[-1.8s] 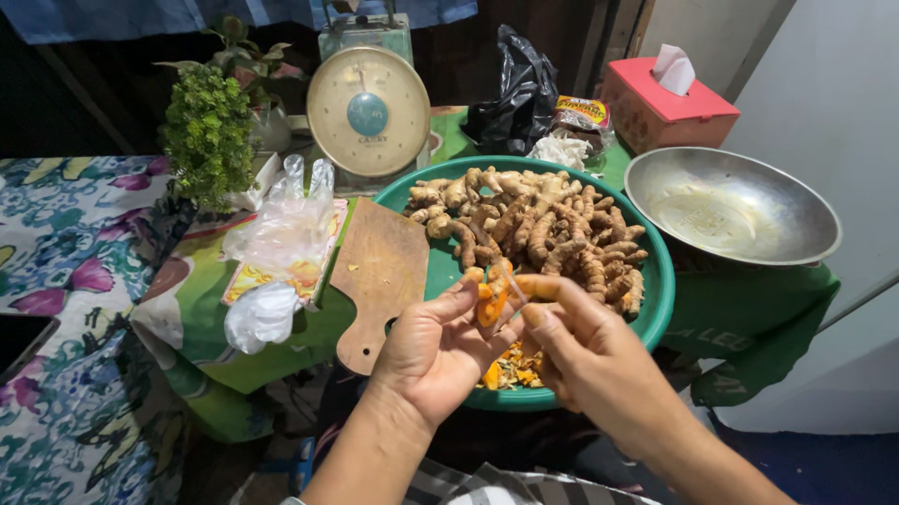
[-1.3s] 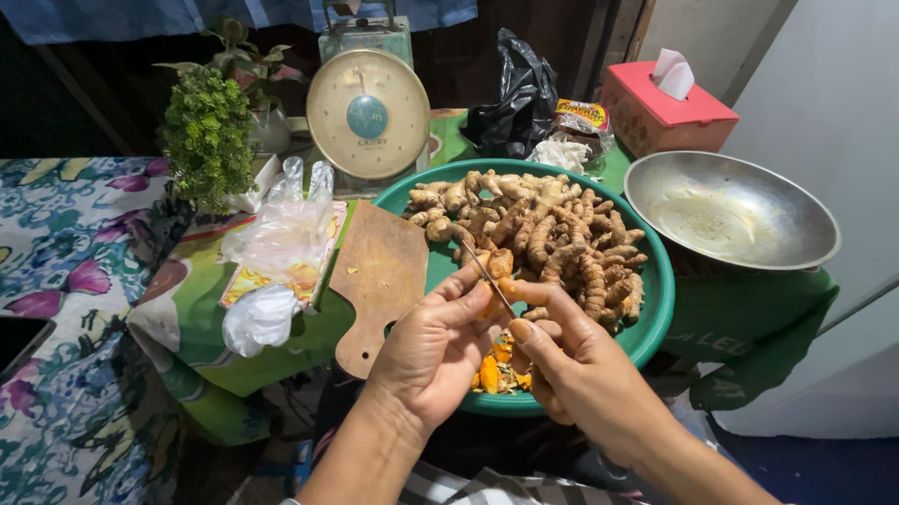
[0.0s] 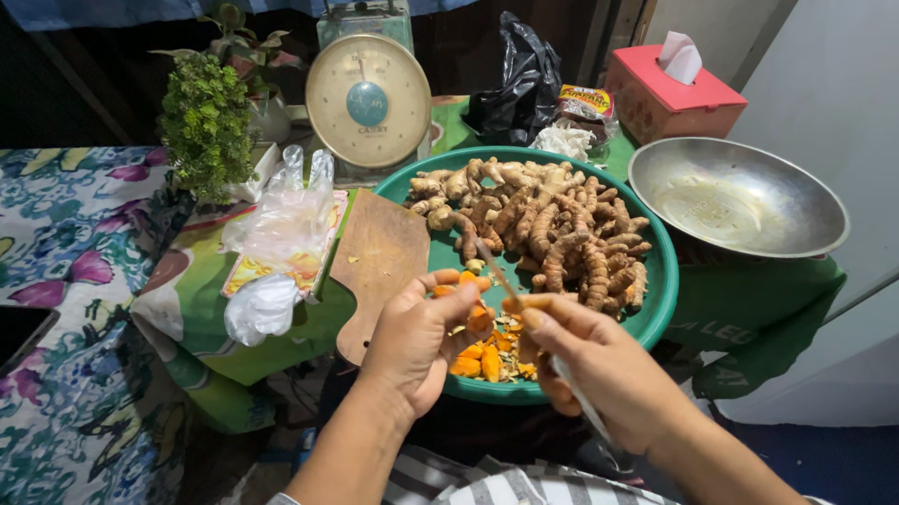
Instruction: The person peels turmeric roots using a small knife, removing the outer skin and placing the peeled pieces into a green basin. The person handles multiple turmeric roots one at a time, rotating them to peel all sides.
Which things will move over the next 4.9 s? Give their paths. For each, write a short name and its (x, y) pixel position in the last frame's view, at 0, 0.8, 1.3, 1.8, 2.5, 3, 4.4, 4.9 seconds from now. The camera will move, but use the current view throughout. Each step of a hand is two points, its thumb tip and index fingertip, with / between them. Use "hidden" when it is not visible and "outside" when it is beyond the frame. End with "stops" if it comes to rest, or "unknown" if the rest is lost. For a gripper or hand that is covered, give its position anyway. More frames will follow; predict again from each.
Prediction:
small steel knife: (541, 339) (537, 351) (550, 328) (544, 342) (533, 345) (541, 348) (560, 336) (573, 328)
partly peeled turmeric root: (464, 299) (467, 288) (505, 306) (483, 299) (471, 293) (486, 296) (504, 311) (517, 298)
left hand: (469, 284)/(461, 273) (458, 289)/(465, 276) (492, 296)/(504, 284) (457, 273)/(476, 291) (480, 310)/(483, 285) (485, 294)/(490, 295) (511, 317)/(522, 314) (519, 293)/(531, 294)
right hand: (532, 314)/(509, 310) (530, 326)/(500, 306) (534, 326)/(523, 329) (540, 308)/(512, 322) (531, 324)/(501, 296) (535, 319)/(509, 315) (532, 331)/(519, 336) (539, 333)/(526, 331)

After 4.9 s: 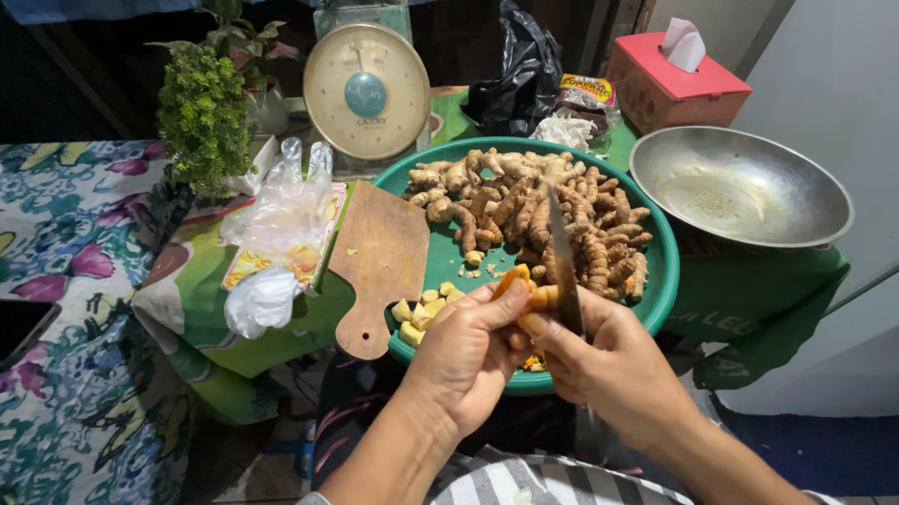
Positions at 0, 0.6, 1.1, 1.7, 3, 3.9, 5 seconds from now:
small steel knife: (572, 316) (579, 321) (561, 372) (516, 314) (518, 313) (561, 334) (514, 303)
partly peeled turmeric root: (515, 286) (491, 287) (449, 272) (454, 271) (463, 270) (442, 274) (445, 272)
small turmeric nub: hidden (535, 298) (486, 284) (494, 288) (498, 288) (484, 282) (483, 280)
left hand: (517, 282)/(529, 282) (515, 299)/(516, 289) (473, 282)/(475, 280) (477, 283)/(477, 282) (488, 293)/(487, 290) (475, 289)/(472, 280) (481, 292)/(476, 282)
right hand: (538, 321)/(525, 320) (553, 308)/(545, 318) (520, 322)/(502, 278) (524, 330)/(504, 296) (520, 311)/(496, 293) (561, 282)/(535, 301) (516, 294)/(502, 295)

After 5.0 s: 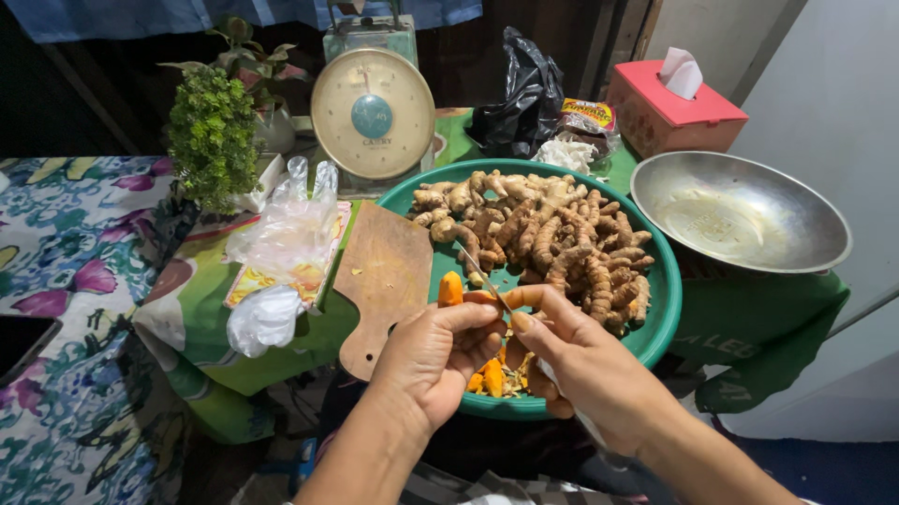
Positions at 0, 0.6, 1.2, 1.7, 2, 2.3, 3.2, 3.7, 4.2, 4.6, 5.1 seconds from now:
small steel knife: (517, 323) (538, 374) (505, 320) (558, 355) (548, 366) (522, 336) (565, 353) (548, 345) (538, 373) (541, 376) (534, 358)
partly peeled turmeric root: (449, 290) (430, 291) (437, 296) (433, 292) (436, 293) (442, 304) (469, 302) (470, 295) (462, 288) (466, 292) (472, 291)
small turmeric nub: (486, 299) (480, 299) (495, 305) (494, 302) (489, 304) (498, 319) hidden hidden hidden hidden hidden
left hand: (484, 311)/(480, 300) (467, 304)/(463, 296) (473, 310)/(479, 299) (479, 310)/(481, 297) (478, 311)/(477, 296) (482, 325)/(481, 313) (459, 311)/(478, 292) (465, 304)/(472, 288) (461, 307)/(450, 273) (463, 307)/(452, 285) (469, 299)/(458, 281)
right hand: (520, 314)/(505, 314) (510, 323)/(491, 298) (502, 332)/(494, 302) (549, 310)/(522, 309) (526, 317)/(503, 297) (514, 324)/(495, 315) (563, 303)/(528, 326) (540, 313)/(518, 300) (518, 343)/(494, 301) (518, 342)/(492, 302) (529, 332)/(500, 302)

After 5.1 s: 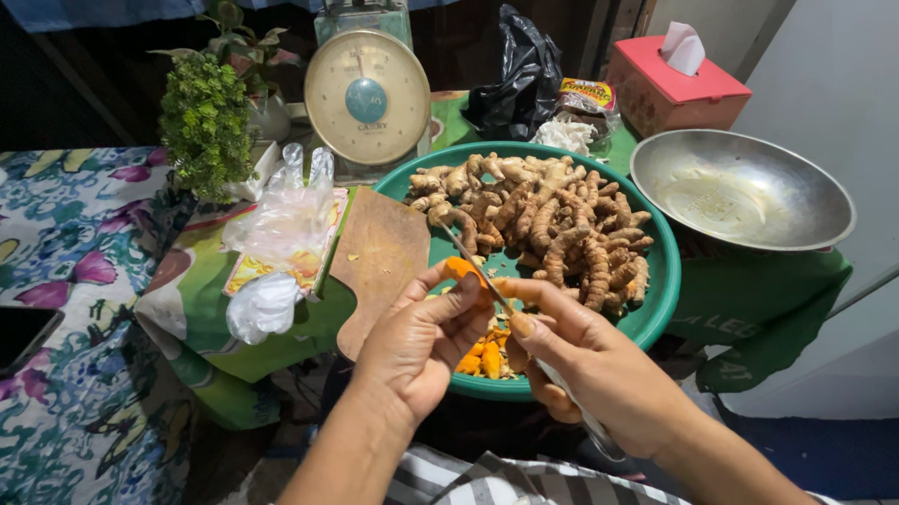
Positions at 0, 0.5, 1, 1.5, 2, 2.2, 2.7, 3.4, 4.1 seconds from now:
small steel knife: (531, 344) (527, 333) (534, 343) (549, 337) (528, 344) (524, 338) (535, 344) (563, 332) (535, 350)
partly peeled turmeric root: (468, 278) (473, 277) (480, 277) (482, 287) (479, 292) (482, 296) (487, 296) (487, 302) (474, 296)
left hand: (464, 286)/(454, 268) (475, 284)/(466, 271) (486, 284)/(469, 272) (481, 295)/(472, 267) (475, 292)/(470, 272) (480, 294)/(471, 276) (485, 293)/(478, 275) (480, 297)/(480, 281) (483, 306)/(464, 287)
right hand: (524, 318)/(496, 288) (513, 309)/(495, 296) (516, 303)/(501, 297) (541, 289)/(520, 302) (511, 317)/(491, 289) (509, 315)/(496, 295) (515, 311)/(488, 288) (558, 289)/(532, 303) (520, 315)/(502, 287)

